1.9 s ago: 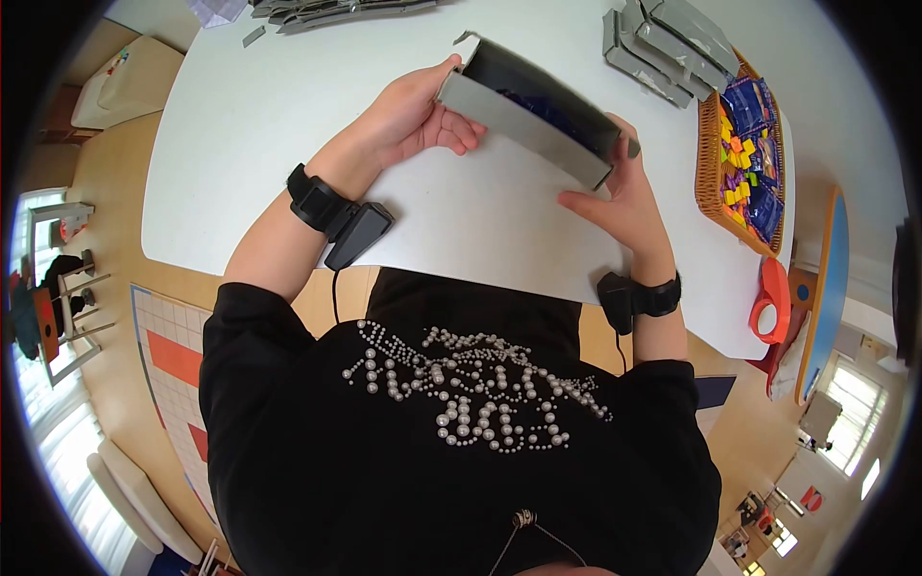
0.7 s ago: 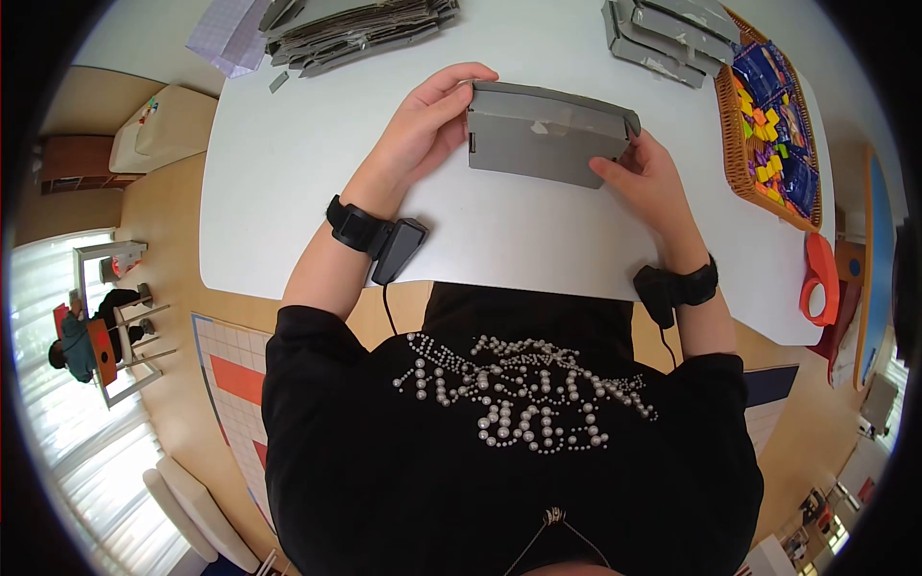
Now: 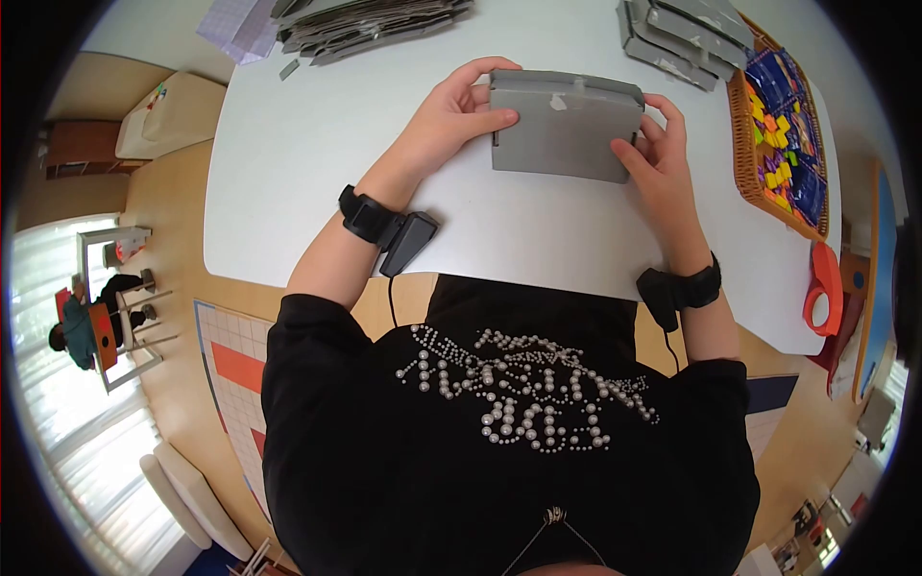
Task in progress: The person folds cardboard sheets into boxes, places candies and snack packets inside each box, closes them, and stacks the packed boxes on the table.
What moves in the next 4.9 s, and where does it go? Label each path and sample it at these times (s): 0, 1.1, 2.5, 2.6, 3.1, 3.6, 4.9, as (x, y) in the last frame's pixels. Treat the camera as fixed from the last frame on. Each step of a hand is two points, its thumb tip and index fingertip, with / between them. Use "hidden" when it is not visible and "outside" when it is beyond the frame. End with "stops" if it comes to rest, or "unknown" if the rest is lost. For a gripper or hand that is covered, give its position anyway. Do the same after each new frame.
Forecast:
gray cardboard box with tape marks: (565, 125) (570, 128) (583, 130) (582, 127) (580, 142) (584, 146) (550, 179)
left hand: (514, 115)/(518, 72) (515, 123)/(518, 85) (525, 133)/(526, 95) (526, 131)/(525, 92) (528, 137)/(535, 92) (531, 145)/(541, 101) (528, 145)/(543, 130)
right hand: (614, 143)/(637, 92) (626, 146)/(641, 84) (638, 147)/(648, 85) (641, 144)/(651, 85) (666, 132)/(660, 101) (664, 131)/(656, 119) (612, 178)/(601, 154)

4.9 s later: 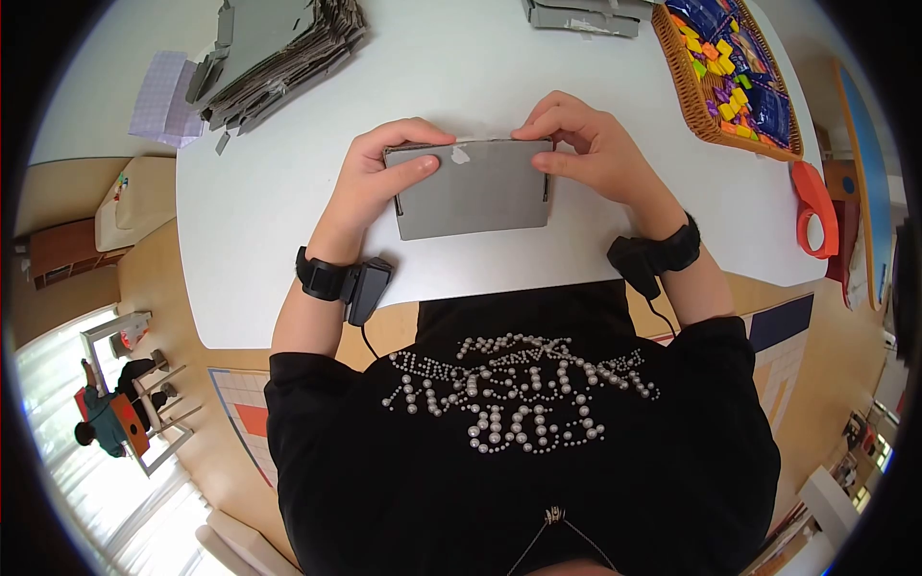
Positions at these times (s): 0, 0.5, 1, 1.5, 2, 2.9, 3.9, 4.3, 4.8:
gray cardboard box with tape marks: (471, 187) (484, 220) (485, 229) (484, 240) (489, 274) (544, 206) (453, 3) (463, 7) (463, 7)
flat gray cardboard sheet: (262, 32) (262, 32) (262, 32) (262, 32) (262, 32) (262, 32) (262, 32) (262, 32) (257, 9)
left hand: (438, 162)/(450, 141) (457, 188)/(470, 176) (464, 197)/(475, 188) (464, 206)/(476, 197) (474, 244)/(487, 233) (386, 114)/(411, 119) (414, 125)/(428, 136) (396, 111)/(411, 122) (279, 71)/(277, 61)
right hand: (539, 165)/(519, 144) (529, 177)/(526, 175) (516, 183)/(524, 184) (511, 195)/(518, 197) (519, 237)/(480, 202) (584, 206)/(504, 164) (491, 45)/(453, 14) (632, 225)/(627, 201) (649, 247)/(645, 222)

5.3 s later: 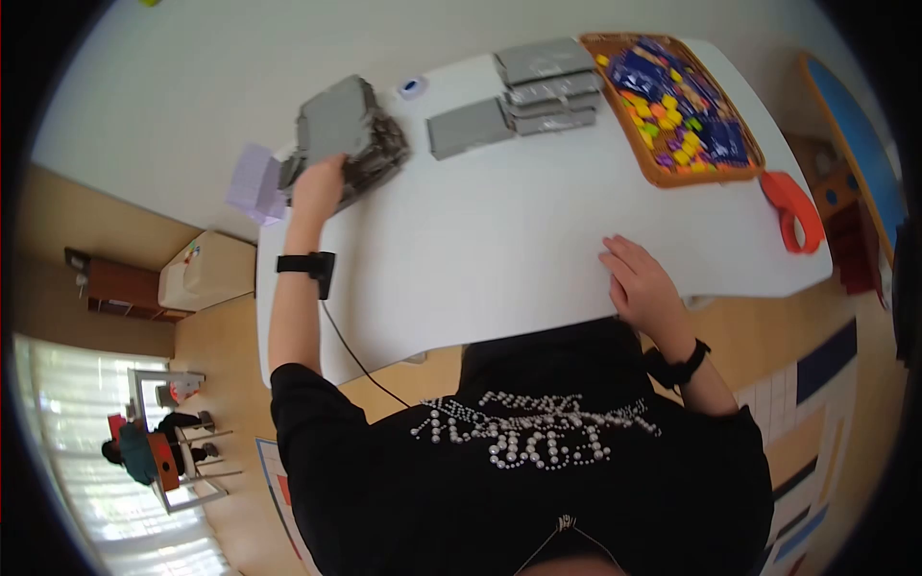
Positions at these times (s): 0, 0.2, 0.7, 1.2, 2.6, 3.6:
gray foldable cardboard box sheet: hidden hidden (372, 136) (551, 245) (523, 247) (523, 254)
flat gray cardboard sheet: (334, 124) (332, 118) (347, 123) (517, 233) (362, 181) (331, 124)
left hand: (336, 170)/(341, 160) (327, 158)/(329, 148) (336, 204)/(329, 182) (528, 309)/(531, 298) (298, 229)/(294, 206) (351, 150)/(348, 143)
right hand: (619, 279)/(609, 259) (619, 280)/(611, 261) (620, 280)/(615, 266) (594, 247)/(579, 233) (600, 259)/(584, 231) (603, 262)/(584, 245)

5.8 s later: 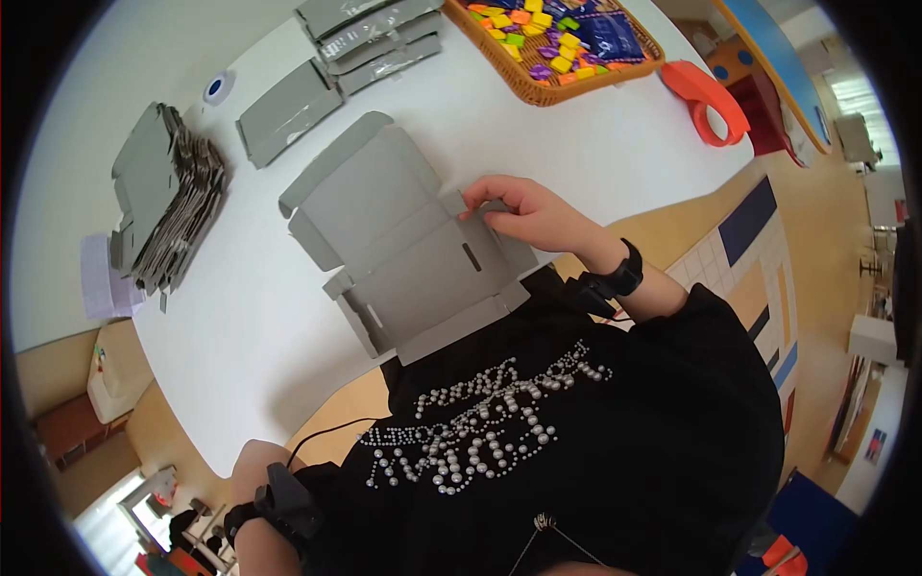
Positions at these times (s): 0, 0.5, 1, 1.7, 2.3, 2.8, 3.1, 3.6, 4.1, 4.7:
gray foldable cardboard box sheet: hidden hidden (403, 241) (387, 211) (382, 216) (369, 213) (354, 219) (361, 229) (362, 233) (342, 236)

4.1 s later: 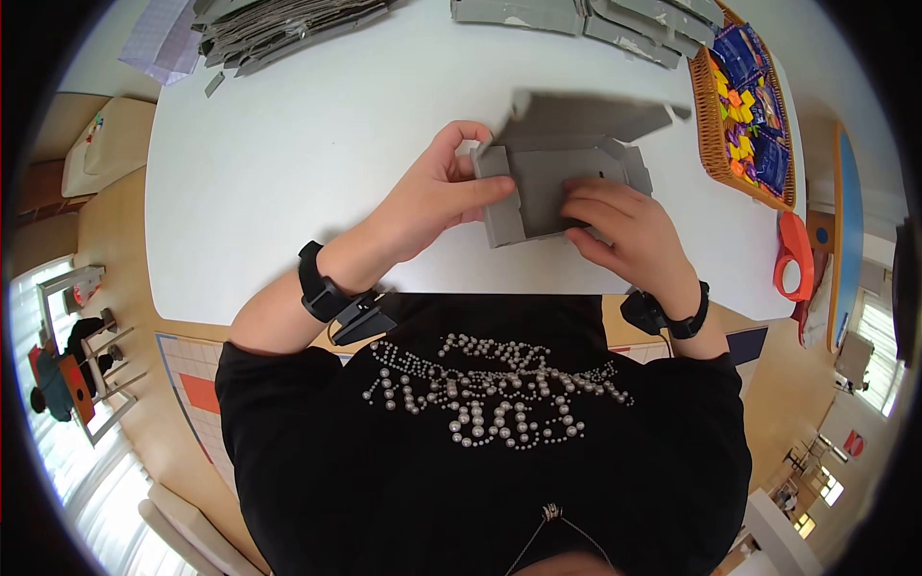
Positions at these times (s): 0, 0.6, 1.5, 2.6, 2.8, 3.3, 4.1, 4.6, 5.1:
gray foldable cardboard box sheet: (559, 166) (546, 154) (539, 155) (527, 133) (528, 134) (532, 171) stops
left hand: (502, 175)/(498, 141) (480, 186)/(497, 132) (476, 202)/(503, 147) (462, 132)/(484, 128) (465, 132)/(488, 129) (475, 144)/(494, 144) (478, 155)/(502, 148) (488, 171)/(503, 147) (496, 178)/(500, 153)
right hand: (572, 234)/(573, 211) (556, 241)/(566, 223) (549, 253)/(564, 236) (646, 202)/(677, 175) (638, 203)/(683, 158) (607, 284)/(619, 213) (601, 276)/(602, 245) (623, 258)/(608, 225) (555, 277)/(562, 235)

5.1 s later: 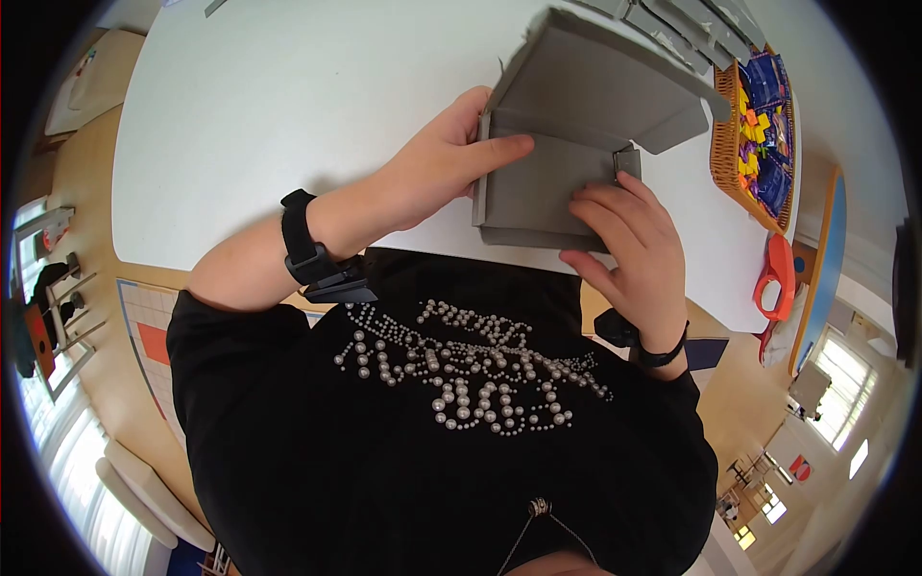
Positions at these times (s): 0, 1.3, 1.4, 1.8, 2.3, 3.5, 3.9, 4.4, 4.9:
gray foldable cardboard box sheet: (569, 141) (560, 114) (561, 115) (570, 117) (575, 125) (585, 147) stops
pair of yellow square candies: hidden hidden hidden hidden hidden (759, 168) (592, 199) (564, 159) (564, 159)
blue snack packet: (774, 184) (774, 184) (774, 184) (774, 184) (774, 184) (774, 184) (774, 184) (771, 178) (782, 211)
left hand: (525, 135)/(527, 113) (522, 151)/(524, 93) (519, 140)/(529, 95) (526, 140)/(529, 98) (524, 163)/(531, 98) (531, 162)/(540, 111) (532, 163)/(539, 110) stops
right hand: (565, 252)/(582, 209) (593, 218)/(614, 191) (615, 213)/(641, 189) (637, 209)/(668, 189) (632, 218)/(660, 194) (756, 170)/(761, 160) (656, 228)/(678, 192) (763, 181)/(783, 185) (745, 234)/(802, 212)

